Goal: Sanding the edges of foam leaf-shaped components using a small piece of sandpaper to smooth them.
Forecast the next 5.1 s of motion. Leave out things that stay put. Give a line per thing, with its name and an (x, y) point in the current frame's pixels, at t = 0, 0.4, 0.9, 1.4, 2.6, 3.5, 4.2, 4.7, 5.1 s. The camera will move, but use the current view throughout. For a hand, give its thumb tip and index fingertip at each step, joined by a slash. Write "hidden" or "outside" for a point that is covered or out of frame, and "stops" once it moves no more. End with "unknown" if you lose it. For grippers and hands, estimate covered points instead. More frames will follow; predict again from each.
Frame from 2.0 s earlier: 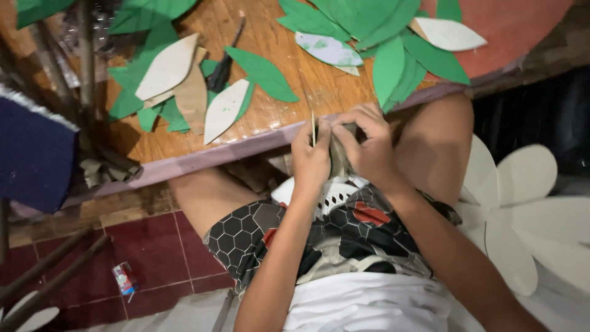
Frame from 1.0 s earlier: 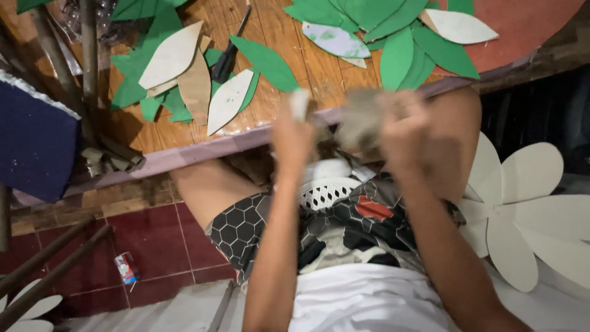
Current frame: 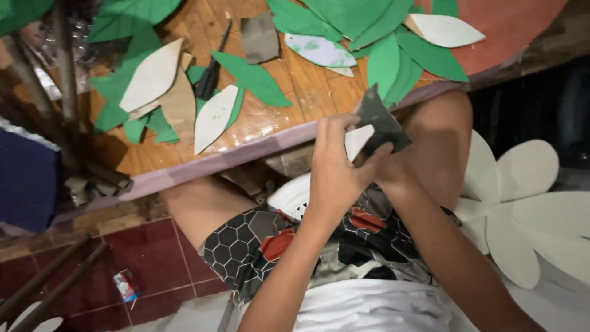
green and white foam leaf: (356, 143) (322, 137) (308, 142) (297, 141) (308, 178) (315, 164) (313, 159) (311, 161) (313, 170)
dark grey sandpaper piece with tan back: (380, 122) (357, 112) (335, 133) (325, 140) (316, 134) (315, 142) (311, 124) (299, 132) (298, 132)
left hand: (390, 145)/(358, 121) (356, 130)/(329, 105) (324, 147)/(324, 111) (317, 144)/(299, 94) (303, 133)/(311, 137) (316, 139)/(323, 147) (311, 135)/(321, 142) (302, 126)/(320, 133) (295, 134)/(313, 143)
right hand: (383, 89)/(362, 96) (400, 89)/(356, 94) (337, 122)/(366, 79) (330, 145)/(328, 125) (314, 152)/(310, 141) (327, 134)/(308, 136) (328, 125)/(305, 119) (318, 136)/(296, 131) (329, 146)/(298, 137)

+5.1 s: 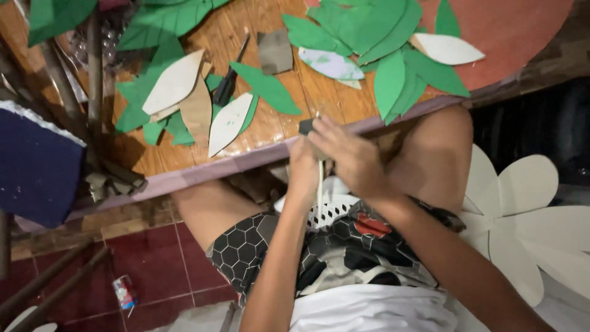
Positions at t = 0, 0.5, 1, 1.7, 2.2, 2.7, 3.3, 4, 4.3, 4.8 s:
green and white foam leaf: (321, 168) (321, 158) (314, 161) (327, 155) (315, 157) (311, 152) (312, 151) (296, 144) (298, 148) (301, 152)
dark grey sandpaper piece with tan back: (310, 129) (308, 127) (301, 121) (363, 100) (369, 93) (364, 105) (338, 121) (317, 136) (316, 142) (342, 125)
left hand: (305, 133)/(321, 142) (303, 130)/(315, 124) (299, 131)/(310, 140) (313, 127)/(322, 132) (303, 129)/(312, 140) (295, 123)/(308, 138) (284, 125)/(321, 127) (313, 146)/(306, 132) (309, 140)/(305, 138) (272, 119)/(307, 137)
right hand: (338, 144)/(309, 134) (339, 138)/(309, 131) (317, 141)/(309, 128) (365, 102)/(361, 96) (369, 102)/(360, 90) (364, 107)/(358, 96) (337, 122)/(328, 119) (325, 161)/(327, 152) (330, 164)/(315, 149) (331, 137)/(348, 130)

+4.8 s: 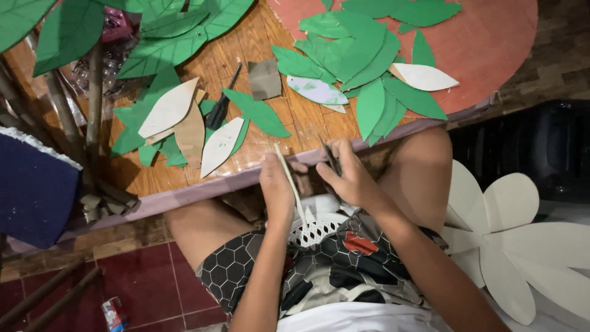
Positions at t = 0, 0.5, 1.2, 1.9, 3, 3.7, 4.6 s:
green and white foam leaf: (291, 183) (299, 189) (299, 184) (303, 186) (301, 189) (307, 184) (300, 190)
dark grey sandpaper piece with tan back: (329, 157) (332, 152) (306, 167) (310, 172) (305, 164) (302, 158) (293, 168)
left hand: (264, 152)/(296, 168) (287, 155)/(296, 167) (285, 152)/(293, 165) (283, 154)/(293, 165) (288, 158)/(295, 169) (300, 155)/(309, 158) (292, 159)/(302, 164)
right hand: (319, 167)/(335, 161) (312, 162)/(326, 157) (313, 180)/(299, 158) (314, 157)/(307, 169) (297, 174)/(306, 144) (308, 167)/(307, 160) (301, 176)/(282, 171)

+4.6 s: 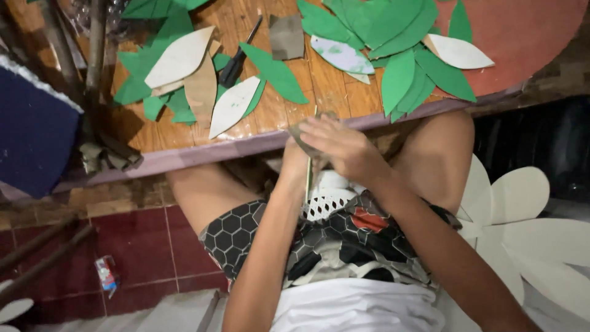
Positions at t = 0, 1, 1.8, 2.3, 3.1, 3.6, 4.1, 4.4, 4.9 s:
green and white foam leaf: (310, 162) (307, 166) (302, 152) (307, 150) (307, 158) stops
dark grey sandpaper piece with tan back: (312, 135) (314, 120) (307, 137) (341, 125) (331, 146) (325, 156) (314, 161) stops
left hand: (304, 129)/(314, 135) (307, 140)/(310, 146) (300, 116)/(308, 124) (303, 115)/(314, 127) (298, 122)/(313, 134) (301, 121)/(310, 124) (297, 127)/(306, 136) (298, 125)/(306, 136) (300, 123)/(311, 128)
right hand: (320, 144)/(300, 136) (317, 155)/(309, 153) (306, 151)/(307, 104) (346, 120)/(325, 102) (311, 168)/(324, 132) (309, 175)/(317, 142) (299, 182)/(300, 145) (303, 180)/(299, 146) (306, 181)/(299, 143)

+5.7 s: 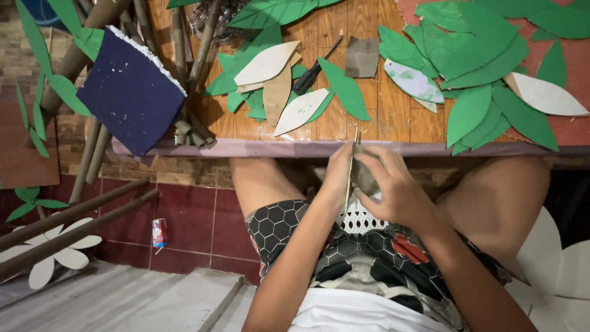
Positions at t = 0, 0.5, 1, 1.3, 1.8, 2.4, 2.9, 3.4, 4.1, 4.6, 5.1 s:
green and white foam leaf: (350, 173) (356, 175) (357, 178) (360, 187) (362, 158) (359, 183) (364, 180) (365, 181) (338, 183) (359, 190) (365, 165)
dark grey sandpaper piece with tan back: (365, 173) (370, 165) (372, 164) (364, 166) (332, 188) (354, 172) (364, 169) (363, 180) (336, 192) (381, 143) (338, 191)
left hand: (355, 140)/(361, 147) (359, 144)/(364, 155) (360, 143)/(369, 150) (370, 149)/(377, 156) (366, 155)/(361, 163) (365, 157)/(373, 157) (344, 158)/(353, 154) (317, 159)/(324, 156) (354, 159)/(364, 160) (375, 162)/(377, 169) (368, 157)/(372, 164)
right hand: (357, 192)/(354, 156) (379, 176)/(362, 154) (367, 177)/(359, 156) (372, 175)/(351, 163) (349, 194)/(332, 183) (370, 174)/(347, 162) (383, 177)/(353, 169) (381, 177)/(351, 168) (345, 190)/(329, 182) (401, 146)/(373, 133) (359, 187)/(333, 172)

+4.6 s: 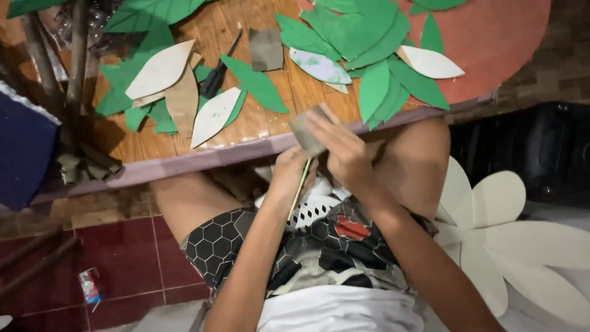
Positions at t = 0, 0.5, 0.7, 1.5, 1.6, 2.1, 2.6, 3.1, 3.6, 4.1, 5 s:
green and white foam leaf: (302, 180) (303, 154) (307, 177) (303, 161) (307, 173) (314, 189) (302, 192) (302, 159) (323, 162) (321, 162) (315, 174)
dark grey sandpaper piece with tan back: (312, 131) (282, 188) (295, 158) (293, 205) (306, 140) (307, 172) (296, 169) (365, 105) (363, 113) (343, 121) (351, 112)
left hand: (311, 149)/(315, 155) (303, 146)/(309, 151) (303, 150)/(308, 155) (308, 140)/(316, 146) (305, 141)/(309, 152) (339, 156)/(343, 171) (309, 145)/(318, 140) (312, 138)/(305, 135) (322, 146)/(330, 137) (322, 150)/(331, 150) (314, 160)/(318, 160)
right hand: (331, 130)/(302, 123) (302, 179)/(273, 170) (313, 164)/(290, 154) (304, 202)/(289, 198) (328, 238)/(312, 239) (301, 183)/(287, 175) (310, 172)/(295, 160) (367, 118)/(373, 107) (369, 112)/(361, 107) (346, 111)/(336, 130) (359, 113)/(364, 141)

